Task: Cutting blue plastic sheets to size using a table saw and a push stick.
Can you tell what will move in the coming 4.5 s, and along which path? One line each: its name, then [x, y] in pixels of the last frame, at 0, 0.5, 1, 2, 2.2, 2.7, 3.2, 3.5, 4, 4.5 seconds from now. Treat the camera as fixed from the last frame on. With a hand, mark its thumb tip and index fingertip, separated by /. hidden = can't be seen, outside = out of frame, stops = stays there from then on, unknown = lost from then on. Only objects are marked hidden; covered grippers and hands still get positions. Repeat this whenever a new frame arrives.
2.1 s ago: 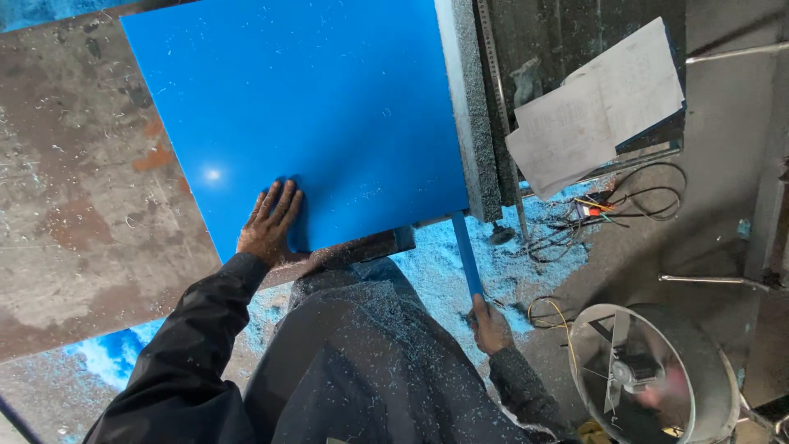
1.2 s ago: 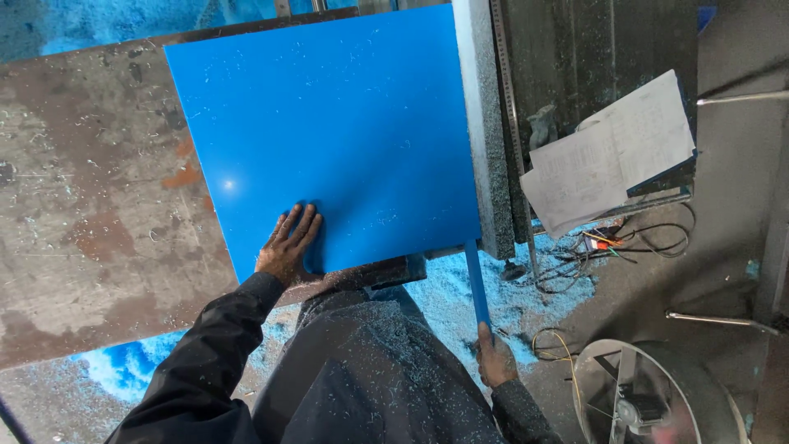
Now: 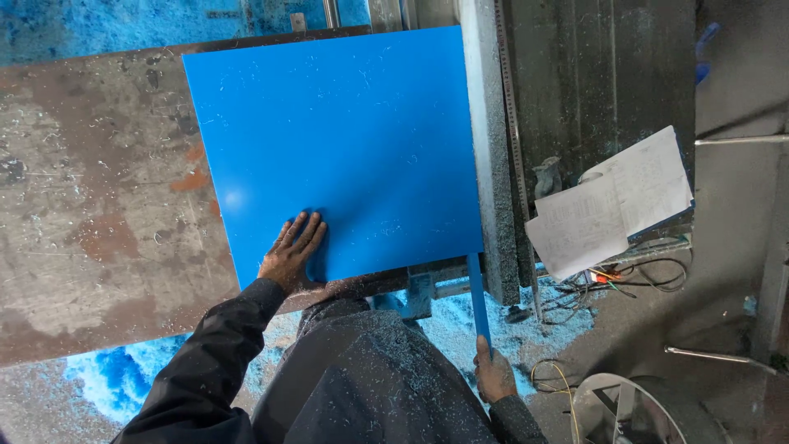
large blue plastic sheet: [340, 155] [339, 144] [332, 116] [310, 56] [307, 42] [306, 12] outside outside outside outside
blue push stick: [478, 300] [476, 289] [471, 259] [460, 201] [460, 191] [457, 166] [454, 135] [448, 110] [450, 88] [444, 43]
rusty metal sliding table: [113, 202] [113, 188] [109, 160] [110, 98] [109, 82] [108, 46] [100, 8] outside outside outside
left hand: [325, 293]/[324, 226] [322, 281]/[322, 214] [315, 258]/[314, 187] [297, 201]/[293, 122] [294, 188]/[291, 109] [290, 160]/[286, 79] [284, 130]/[279, 45] [279, 113]/[274, 25] [279, 89]/outside [281, 72]/outside
right hand: [480, 339]/[477, 366] [480, 327]/[478, 353] [475, 298]/[474, 326] [464, 238]/[468, 269] [462, 227]/[469, 261] [460, 199]/[465, 231] [456, 169]/[464, 200] [450, 142]/[453, 180] [452, 121]/[458, 159] [447, 72]/[453, 115]

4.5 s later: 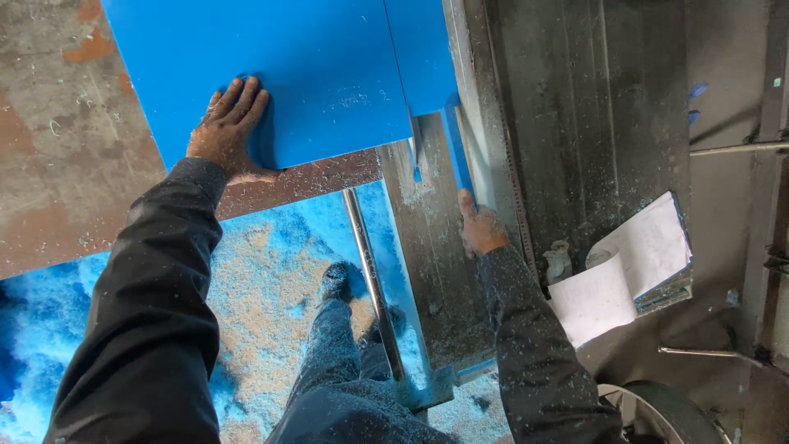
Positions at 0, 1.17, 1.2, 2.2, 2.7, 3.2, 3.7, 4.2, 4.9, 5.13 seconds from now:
large blue plastic sheet: [259, 31] [254, 88] [257, 95] [311, 250] [316, 294] [312, 287] [351, 282] [361, 285] [369, 279] [373, 272]
blue push stick: [457, 155] [441, 264] [443, 269] [433, 380] [444, 404] [448, 417] [449, 415] [467, 432] [477, 420] [485, 414]
rusty metal sliding table: [47, 92] [41, 168] [43, 175] [95, 308] [101, 349] [112, 342] stops
left hand: [275, 187]/[265, 93] [283, 248]/[259, 186] [284, 253]/[261, 191] [325, 376]/[307, 329] [327, 409]/[308, 373] [234, 280]/[187, 260] [287, 273]/[231, 250] [286, 315]/[255, 296] [301, 314]/[263, 293] [308, 315]/[270, 293]
right hand: [461, 191]/[467, 229] [452, 322]/[441, 338] [453, 326]/[442, 342] [455, 423]/[459, 442] outside outside outside outside outside outside

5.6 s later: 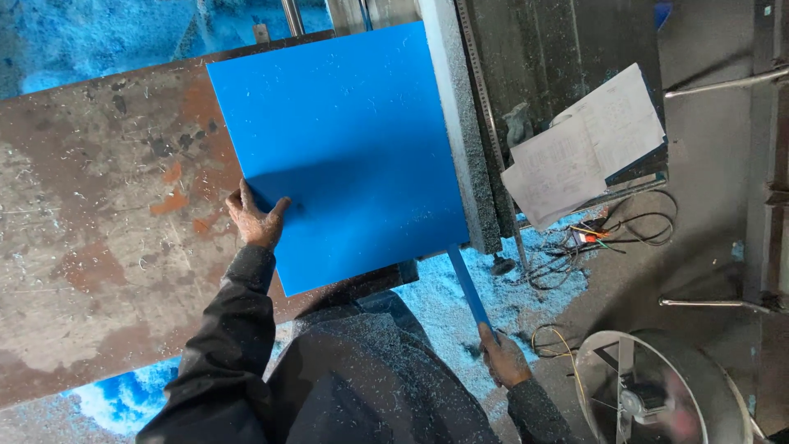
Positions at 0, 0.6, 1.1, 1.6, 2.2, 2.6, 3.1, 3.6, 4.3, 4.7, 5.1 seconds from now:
large blue plastic sheet: [343, 155] [350, 164] [348, 162] [350, 160] [346, 155] [345, 153] [343, 146] [343, 138] [336, 121] [329, 102] [324, 88]
blue push stick: [470, 290] [469, 296] [472, 293] [473, 293] [469, 287] [468, 285] [466, 279] [466, 273] [461, 255] [456, 238] [451, 227]
rusty metal sliding table: [105, 231] [105, 231] [104, 237] [102, 235] [98, 231] [96, 229] [95, 224] [92, 219] [90, 202] [85, 188] [79, 176]
left hand: [285, 202]/[239, 181] [308, 236]/[260, 202] [337, 288]/[309, 226] [337, 291]/[311, 226] [334, 287]/[309, 222] [333, 280]/[308, 219] [331, 280]/[306, 215] [328, 275]/[305, 208] [320, 265]/[299, 191] [314, 251]/[292, 175] [309, 241]/[286, 164]
right hand: [484, 328]/[485, 354] [487, 331]/[483, 353] [488, 330]/[486, 356] [489, 328]/[488, 356] [483, 322]/[484, 350] [481, 320]/[481, 349] [476, 317]/[480, 344] [477, 310]/[479, 338] [471, 290]/[476, 318] [467, 276]/[470, 303] [461, 263]/[464, 292]

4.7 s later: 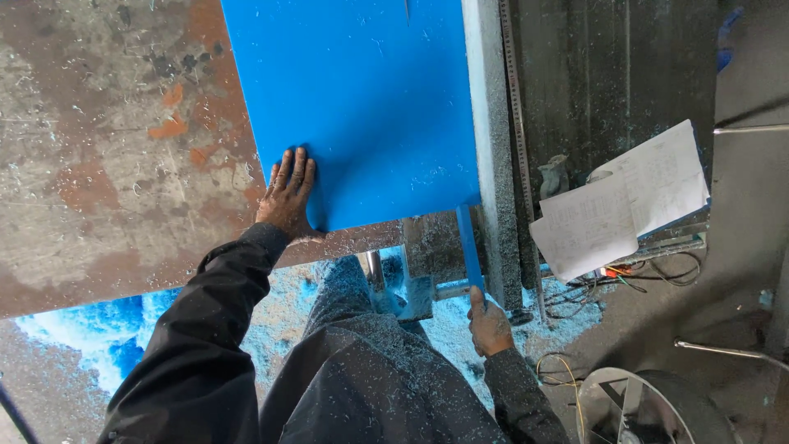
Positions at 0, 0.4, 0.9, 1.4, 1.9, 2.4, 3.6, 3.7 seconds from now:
large blue plastic sheet: [360, 91] [357, 76] [349, 45] [342, 21] outside outside outside outside
blue push stick: [470, 250] [467, 239] [463, 212] [459, 187] [459, 168] [455, 131] [441, 13] outside
rusty metal sliding table: [99, 146] [95, 133] [83, 111] [74, 86] [70, 57] [60, 25] outside outside
left hand: [322, 243]/[311, 163] [319, 231]/[306, 149] [311, 206]/[297, 120] [305, 182]/[289, 92] [300, 153]/[284, 60] [292, 123]/[274, 21] [281, 66]/outside [278, 74]/outside
right hand: [476, 292]/[474, 320] [472, 277]/[470, 308] [469, 252]/[471, 285] [464, 227]/[464, 260] [466, 232]/[463, 204] [457, 171]/[460, 207] [446, 51]/[446, 97] [455, 24]/[451, 74]

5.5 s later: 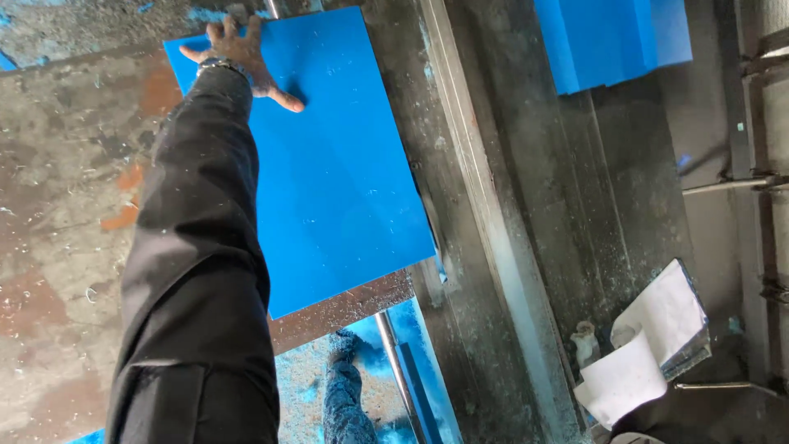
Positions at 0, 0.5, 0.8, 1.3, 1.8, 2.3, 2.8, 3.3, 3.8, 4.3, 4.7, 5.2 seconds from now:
large blue plastic sheet: [308, 154] [317, 170] [318, 188] [314, 215] [319, 222] [328, 238] [349, 305] [368, 349] [366, 376] [392, 348] [403, 341] [404, 338]
blue push stick: hidden hidden hidden [443, 428] [416, 415] outside [469, 442] outside outside outside outside outside
rusty metal sliding table: [55, 247] [55, 247] [55, 247] [55, 247] [55, 247] [65, 294] [102, 379] [132, 432] outside stops
left hand: [295, 115]/[258, 22] [304, 138]/[271, 42] [304, 159]/[273, 68] [299, 201]/[263, 119] [225, 399]/[228, 394] [213, 395]/[230, 360] outside/[258, 421] outside [334, 440]/[299, 433] [363, 420]/[326, 403] [380, 411]/[338, 391] [382, 412]/[341, 390]

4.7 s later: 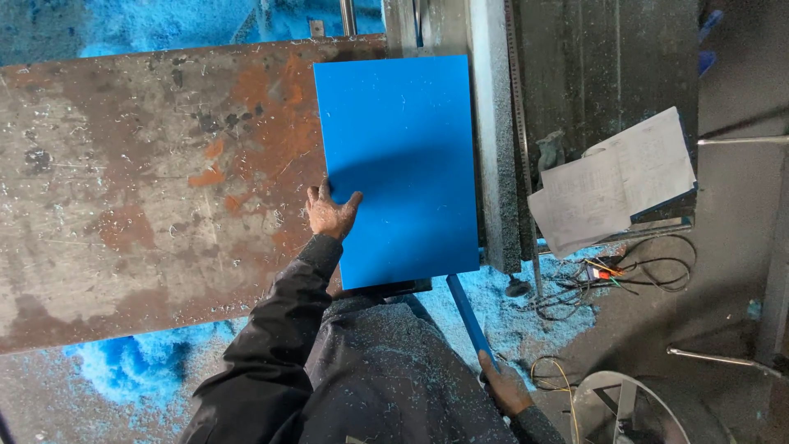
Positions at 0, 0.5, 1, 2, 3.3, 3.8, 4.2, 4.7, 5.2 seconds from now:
large blue plastic sheet: [399, 170] [401, 166] [406, 154] [398, 151] [398, 148] [397, 144] [394, 140] [393, 130] [392, 114]
blue push stick: [470, 318] [480, 302] [484, 312] [478, 304] [475, 299] [475, 294] [473, 290] [473, 281] [472, 270]
rusty metal sliding table: [136, 194] [136, 194] [145, 190] [128, 194] [129, 190] [130, 187] [128, 186] [125, 182] [124, 171]
left hand: [361, 197]/[326, 178] [363, 197]/[328, 178] [366, 294]/[345, 237] [360, 284]/[340, 224] [364, 277]/[340, 219] [368, 271]/[342, 214] [369, 270]/[357, 206] [370, 258]/[358, 198] [362, 243]/[359, 184]
right hand: [483, 357]/[490, 386] [494, 345]/[497, 369] [496, 353]/[490, 378] [491, 347]/[486, 371] [484, 337]/[483, 366] [483, 335]/[483, 361] [481, 330]/[482, 358] [480, 321]/[482, 350] [479, 310]/[479, 340]

